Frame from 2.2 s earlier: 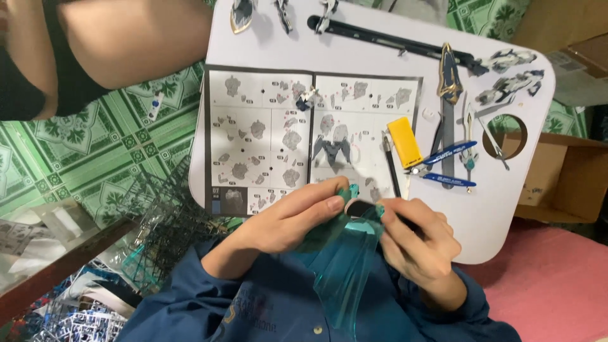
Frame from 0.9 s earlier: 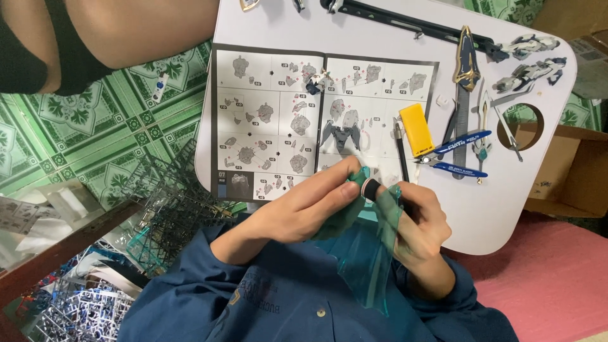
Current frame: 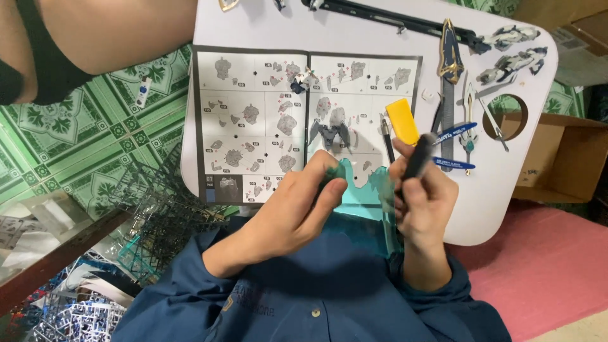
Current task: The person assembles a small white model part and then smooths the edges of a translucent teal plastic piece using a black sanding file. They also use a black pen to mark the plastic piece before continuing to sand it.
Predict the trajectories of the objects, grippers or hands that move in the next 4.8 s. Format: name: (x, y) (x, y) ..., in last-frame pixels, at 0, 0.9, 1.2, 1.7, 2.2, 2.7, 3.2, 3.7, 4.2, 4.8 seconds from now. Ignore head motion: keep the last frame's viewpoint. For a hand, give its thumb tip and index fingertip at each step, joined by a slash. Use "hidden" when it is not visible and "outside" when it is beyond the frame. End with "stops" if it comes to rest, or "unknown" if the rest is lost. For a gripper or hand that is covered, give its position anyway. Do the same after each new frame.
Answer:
translucent teal plastic piece: (363, 201) (358, 218) (356, 223) (357, 220) (349, 211) (347, 205) (347, 180) (366, 199) (364, 223) (362, 235)
black sanding file: (416, 163) (429, 176) (427, 178) (429, 184) (426, 182) (432, 177) (434, 182) (388, 177) (399, 191) (392, 199)
left hand: (343, 185)/(335, 183) (342, 217)/(359, 191) (339, 220)/(352, 192) (344, 206)/(351, 201) (347, 185)/(336, 187) (308, 156)/(312, 171) (339, 196)/(361, 161) (359, 192)/(376, 165) (358, 184)/(364, 173) (358, 188)/(356, 179)
right hand: (404, 183)/(401, 150) (395, 202)/(388, 192) (393, 206)/(386, 193) (391, 206)/(385, 197) (382, 199)/(379, 188) (389, 195)/(384, 184) (405, 183)/(437, 145) (393, 194)/(371, 162) (391, 190)/(392, 175) (382, 194)/(385, 186)

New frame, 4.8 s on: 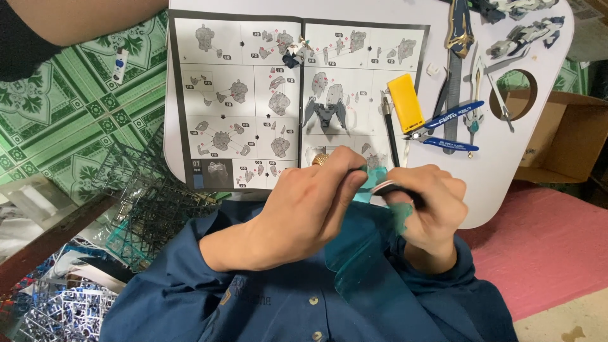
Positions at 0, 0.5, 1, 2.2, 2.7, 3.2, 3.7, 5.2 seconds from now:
translucent teal plastic piece: (366, 233) (350, 216) (344, 217) outside hidden outside (603, 138) (532, 211)
black sanding file: (397, 191) (377, 185) (376, 184) outside outside outside outside outside
left hand: (362, 181)/(359, 171) (349, 165)/(346, 164) (347, 164)/(342, 166) unknown
right hand: (387, 185)/(390, 176) (375, 177)/(380, 171) (376, 183)/(373, 170) outside (588, 166)/outside outside outside (589, 94)/outside

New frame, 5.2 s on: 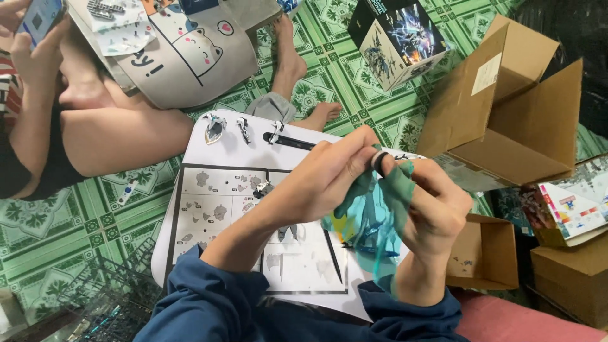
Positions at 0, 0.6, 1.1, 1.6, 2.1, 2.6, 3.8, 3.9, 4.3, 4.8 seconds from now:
translucent teal plastic piece: (372, 217) (372, 219) (374, 222) (396, 212) (392, 218) (388, 222) (394, 207) (392, 211) (382, 217) (418, 214)
black sanding file: (383, 165) (376, 167) (386, 146) (456, 183) (481, 202) (471, 212) (468, 202) (467, 205) (462, 211) (448, 184)
left hand: (372, 151)/(370, 158) (367, 149)/(370, 161) (375, 158)/(372, 169) (373, 168)/(369, 167) (381, 190)/(397, 195) (355, 171)/(372, 167) (385, 200)/(393, 185) (381, 209)/(389, 195) (362, 181)/(390, 168) (391, 182)/(399, 174)
right hand: (383, 172)/(389, 170) (377, 174)/(383, 168) (386, 159)/(392, 146) (474, 215)/(458, 129) (434, 220)/(423, 197) (425, 224)/(410, 195) (420, 205)/(416, 182) (419, 209)/(414, 186) (418, 219)/(411, 190) (398, 186)/(405, 158)

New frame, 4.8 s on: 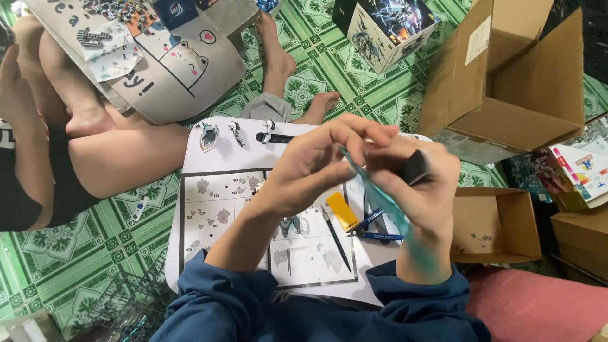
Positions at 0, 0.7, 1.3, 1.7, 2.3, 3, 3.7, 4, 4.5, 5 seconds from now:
translucent teal plastic piece: (385, 199) (359, 220) (347, 221) (340, 220) (343, 219) (345, 214) (354, 201) (356, 205) (356, 213) (353, 214)
black sanding file: (414, 167) (378, 178) (373, 185) (369, 185) (370, 182) (379, 152) (396, 180) (408, 176) stops
left hand: (348, 171)/(357, 163) (346, 171)/(344, 162) (343, 167)/(341, 162) (343, 165)/(340, 161) (344, 163)/(340, 160) (339, 155)/(337, 155) (334, 166)/(331, 159) (301, 135)/(315, 147) (328, 172)/(348, 149) (330, 171)/(336, 153)
right hand: (367, 175)/(372, 148) (375, 186)/(371, 176) (361, 182)/(363, 177) (360, 185)/(360, 177) (358, 179)/(357, 176) (381, 154)/(375, 159) (384, 201)/(385, 188) (398, 200)/(395, 188) (401, 205)/(401, 193) (399, 205)/(399, 191)

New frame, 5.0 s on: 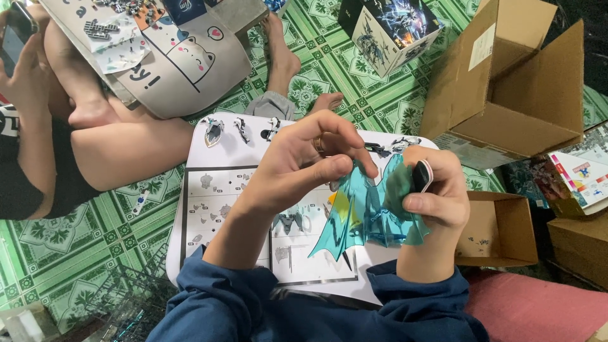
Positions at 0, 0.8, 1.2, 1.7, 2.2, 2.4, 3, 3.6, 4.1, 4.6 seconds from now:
translucent teal plastic piece: (367, 209) (398, 190) (389, 149) (369, 142) (379, 158) (377, 158) (368, 157) (364, 156) (362, 152) (362, 148)
black sanding file: (420, 177) (432, 140) (441, 153) (455, 173) (437, 157) (423, 154) (415, 149) (411, 144) (410, 141) (410, 137)
left hand: (347, 164)/(353, 147) (375, 196)/(397, 123) (368, 146)/(354, 124) (347, 146)/(350, 124) (366, 186)/(368, 175) (366, 188)/(370, 179) (371, 186)/(380, 182) (368, 181)/(380, 179) (356, 170)/(377, 171) (354, 169)/(377, 169)
right hand: (412, 202)/(413, 188) (431, 164)/(413, 142) (390, 144)/(387, 139) (461, 173)/(490, 118) (435, 158)/(466, 133) (420, 163)/(445, 135) (413, 149)/(436, 122) (406, 150)/(428, 123) (402, 149)/(418, 120) (407, 147)/(425, 115)

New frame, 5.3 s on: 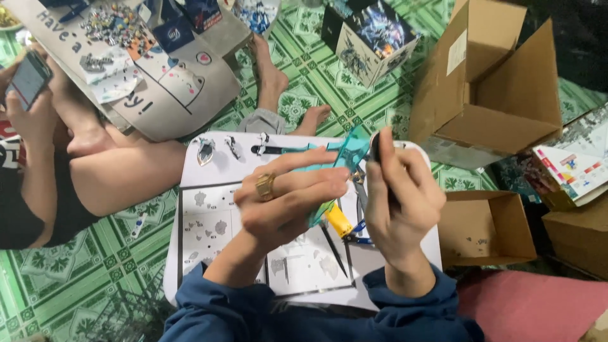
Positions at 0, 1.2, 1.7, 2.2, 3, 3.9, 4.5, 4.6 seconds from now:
translucent teal plastic piece: (331, 166) (285, 212) (264, 252) (244, 271) (282, 279) (301, 274) stops
black sanding file: (378, 154) (348, 220) (331, 280) (326, 252) stops
black pen-style hobby knife: (333, 249) (333, 249) (333, 249) (329, 245) (375, 220) (366, 283) (371, 281) (371, 282)
left hand: (328, 183)/(342, 179) (290, 197)/(290, 190) (274, 243)/(274, 241) (244, 272)/(246, 260) (271, 286)/(272, 275) (295, 295)/(291, 282) (301, 295)/(297, 284) (301, 295)/(297, 284)
right hand: (376, 156)/(387, 128) (358, 233)/(346, 210) (340, 281)/(323, 264) (326, 251)/(327, 241) (382, 213)/(372, 206) (363, 281)/(351, 272) (351, 278)/(349, 273) (350, 278)/(349, 273)

